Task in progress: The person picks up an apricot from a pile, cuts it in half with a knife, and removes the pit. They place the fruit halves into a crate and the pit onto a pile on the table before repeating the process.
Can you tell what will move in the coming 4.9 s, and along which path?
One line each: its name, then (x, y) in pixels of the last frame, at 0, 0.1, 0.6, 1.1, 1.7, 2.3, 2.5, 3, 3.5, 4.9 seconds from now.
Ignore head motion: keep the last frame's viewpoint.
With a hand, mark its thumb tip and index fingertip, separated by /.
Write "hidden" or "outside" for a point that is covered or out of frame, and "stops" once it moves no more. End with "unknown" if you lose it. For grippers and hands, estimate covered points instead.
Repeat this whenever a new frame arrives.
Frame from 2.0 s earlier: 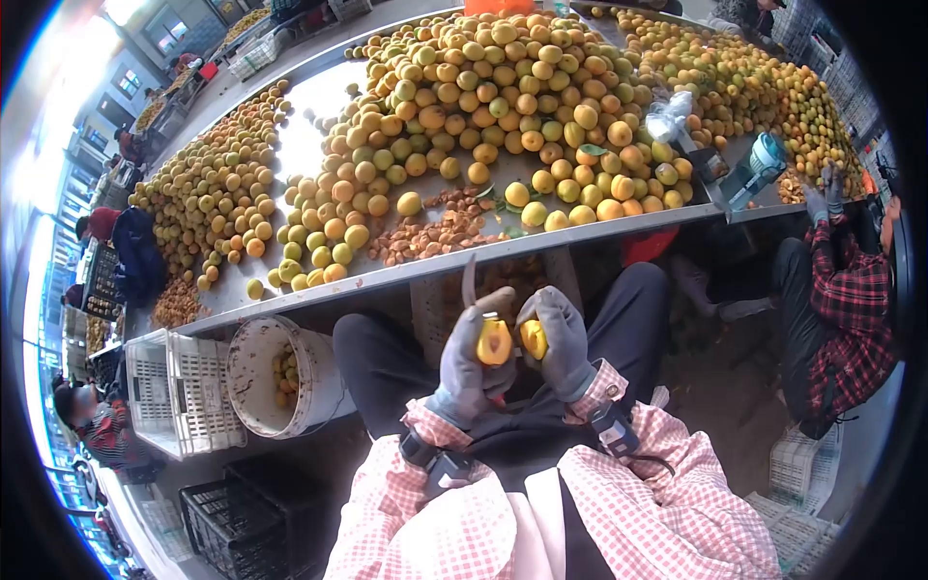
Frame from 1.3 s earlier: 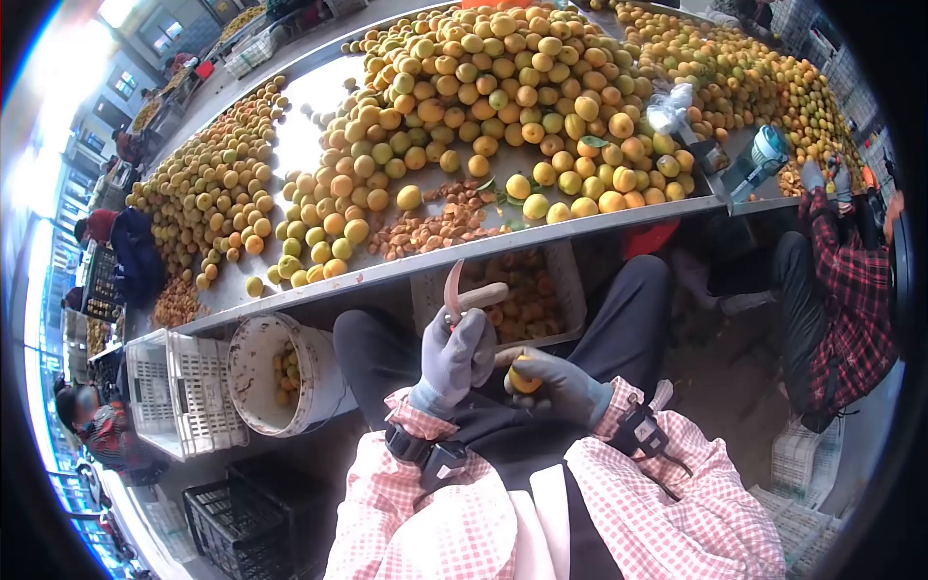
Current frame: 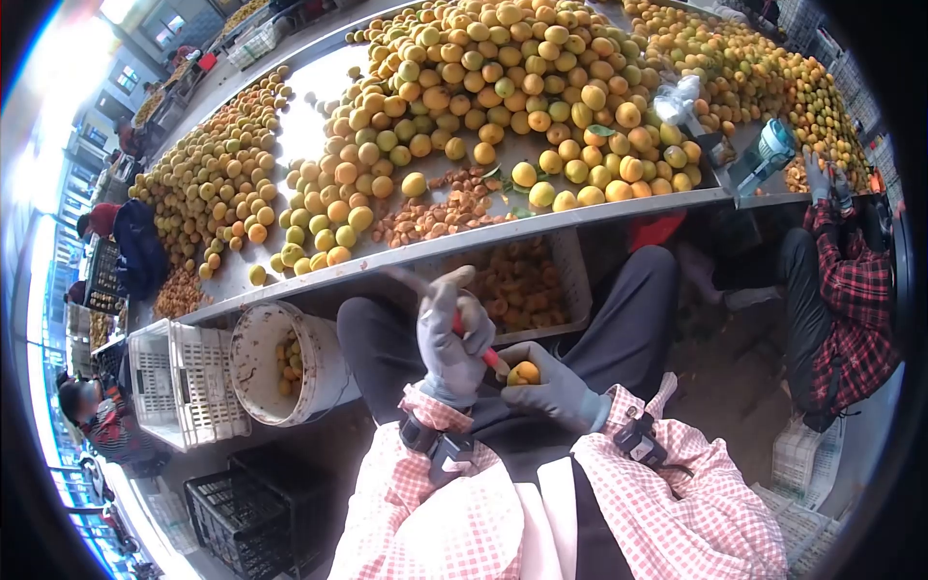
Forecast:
red-handled curved knife: (447, 313) (433, 315) (427, 331) (444, 330) (448, 329) (458, 326) (461, 321) (417, 312) (401, 317) (428, 326)
yellow apricot: (523, 376) (524, 379) (524, 383) (524, 385) (524, 392) (528, 395) (525, 385) (530, 358) (503, 249) hidden
left hand: (439, 283)/(467, 269) (425, 288)/(461, 279) (431, 320)/(470, 323) (450, 322)/(483, 331) (456, 312)/(485, 328) (468, 304)/(500, 322) (472, 291)/(501, 310) (410, 284)/(446, 294) (395, 294)/(427, 304) (426, 302)/(448, 317)
right hand: (503, 386)/(502, 368) (505, 395)/(501, 371) (509, 400)/(500, 376) (507, 405)/(500, 379) (503, 412)/(501, 382) (500, 402)/(508, 375) (503, 392)/(513, 369) (523, 354)/(508, 341) (487, 232)/(485, 239) (525, 304)/(523, 297)

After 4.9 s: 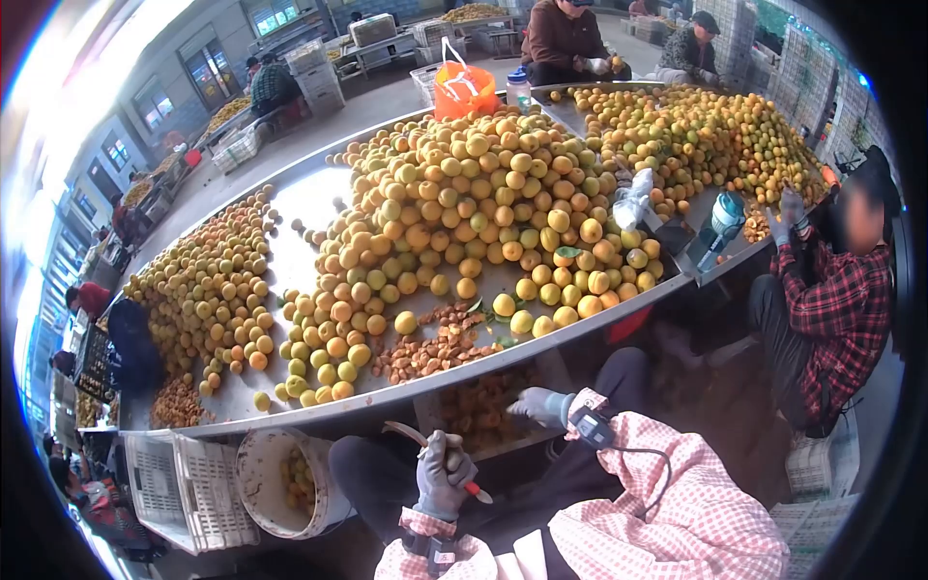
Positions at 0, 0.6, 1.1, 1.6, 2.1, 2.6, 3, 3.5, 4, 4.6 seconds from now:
red-handled curved knife: (438, 454) (431, 416) (458, 417) (447, 418) (472, 433) (503, 450) (514, 457) (518, 461) (518, 455) (482, 447)
yellow apricot: hidden hidden (486, 288) (484, 283) (513, 413) (541, 437) (538, 450) (538, 455) (536, 446) (559, 417)
left hand: (434, 434)/(454, 445) (441, 405)/(456, 411) (472, 410)/(482, 416) (468, 413)/(473, 416) (503, 427)/(488, 418) (517, 450)/(508, 434) (520, 464)/(512, 442) (524, 470)/(514, 445) (523, 465)/(513, 440) (505, 452)/(500, 444)
right hand: (517, 419)/(515, 412) (488, 261)/(489, 225) (517, 288)/(512, 279) (483, 298)/(483, 269) (496, 423)/(492, 404) (531, 465)/(522, 426) (532, 470)/(519, 432) (534, 477)/(527, 439) (528, 468)/(522, 435) (550, 443)/(544, 400)

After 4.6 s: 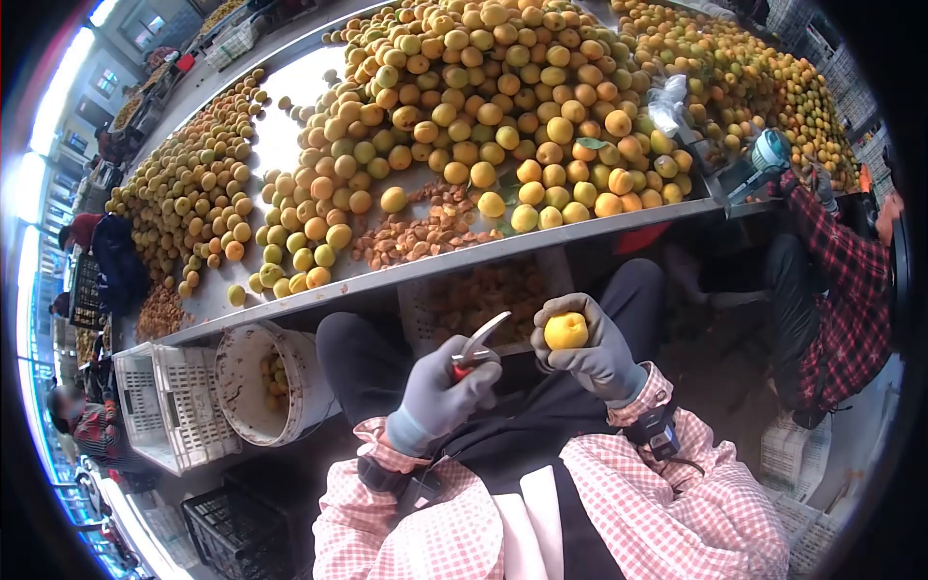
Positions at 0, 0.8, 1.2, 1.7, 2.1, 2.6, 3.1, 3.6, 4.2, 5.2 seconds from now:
red-handled curved knife: (467, 358) (501, 390) (505, 384) (504, 379) (501, 374) (494, 374) (499, 354) (493, 353) (482, 360) (506, 360)
yellow apricot: (566, 332) (544, 369) (550, 370) (548, 370) (539, 369) (538, 353) (525, 338) (518, 337) (517, 332) (520, 370)
left hand: (495, 369)/(489, 357) (504, 397)/(499, 373) (509, 392)/(504, 373) (512, 382)/(501, 368) (506, 377)/(500, 361) (501, 379)/(495, 366) (503, 372)/(497, 357) (501, 365)/(486, 354) (492, 371)/(489, 365) (538, 396)/(518, 320)
right hand: (550, 363)/(549, 307) (528, 404)/(535, 347) (535, 401)/(542, 348) (530, 390)/(542, 344) (522, 395)/(529, 343) (532, 372)/(523, 318) (518, 361)/(514, 314) (525, 348)/(509, 322) (541, 319)/(520, 325) (521, 331)/(503, 338)

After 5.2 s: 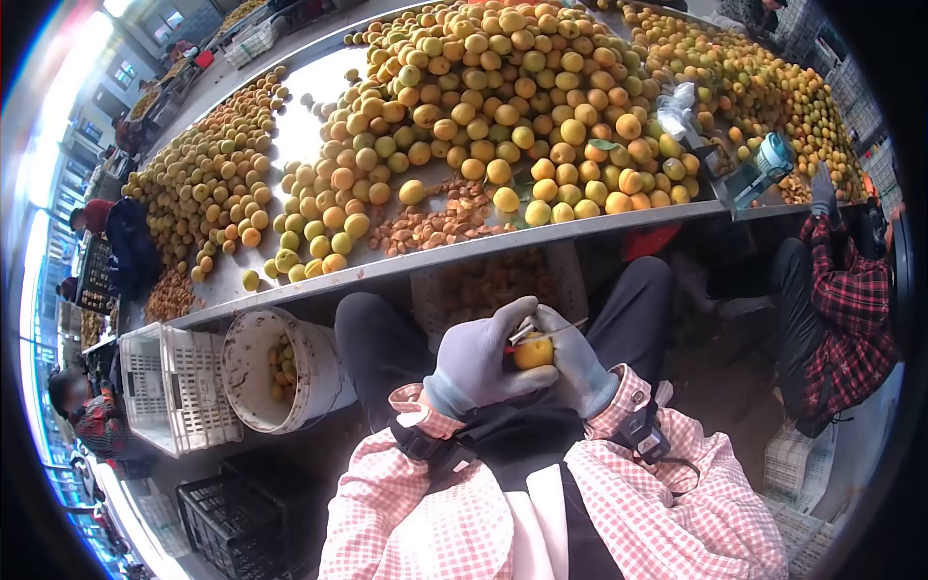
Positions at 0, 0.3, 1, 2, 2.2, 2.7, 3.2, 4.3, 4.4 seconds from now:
red-handled curved knife: (519, 338) (517, 330) (512, 315) (496, 305) (494, 325) (478, 318) (465, 314) (434, 326) (439, 331)
yellow apricot: (532, 351) (533, 342) (531, 329) (513, 331) (520, 345) (531, 367) (517, 393) stops
left hand: (549, 376)/(531, 299) (551, 355)/(538, 296) (547, 327)/(532, 293) (500, 302)/(523, 298) (510, 324)/(518, 307) (493, 312)/(509, 304) (480, 316)/(510, 291) (450, 322)/(486, 322) (463, 331)/(493, 333)
right hand: (534, 314)/(516, 321) (545, 309)/(530, 322) (554, 293)/(535, 306) (540, 298)/(510, 302) (520, 328)/(502, 323) (523, 365)/(516, 348) (512, 389)/(498, 384) (504, 407)/(499, 378) (504, 408)/(499, 376)

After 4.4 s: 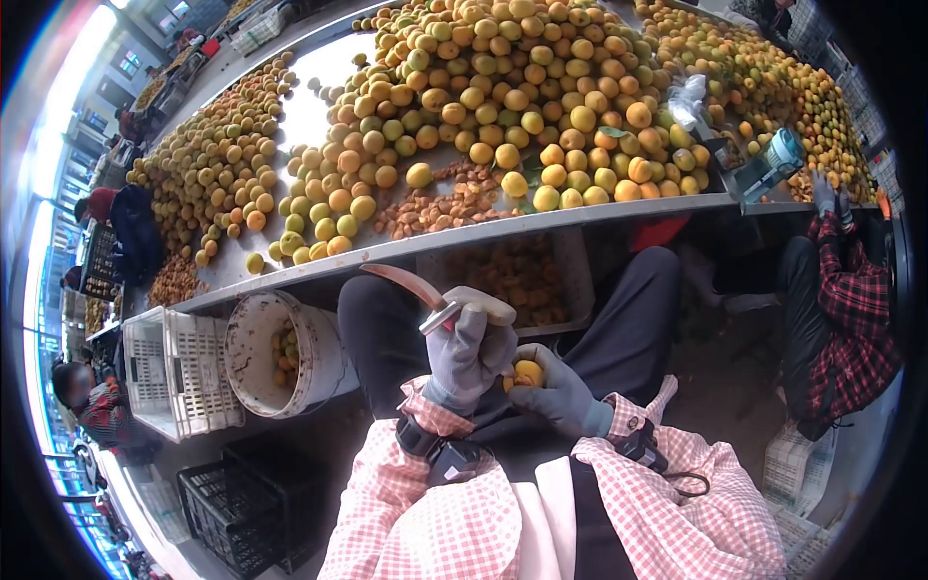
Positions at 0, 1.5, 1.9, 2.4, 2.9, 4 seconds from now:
red-handled curved knife: (444, 312) (457, 313) (458, 324) (456, 308) (460, 289) (397, 298)
yellow apricot: (523, 377) (522, 381) (521, 390) (530, 385) (526, 360) (534, 286)
left hand: (468, 312)/(499, 315) (484, 307)/(509, 313) (485, 325)/(513, 328) (480, 299)/(508, 308) (482, 273)/(507, 280) (412, 281)/(431, 283)
right hand: (508, 394)/(504, 361) (505, 399)/(506, 364) (509, 399)/(501, 372) (506, 400)/(518, 363) (521, 348)/(517, 340) (539, 265)/(540, 275)

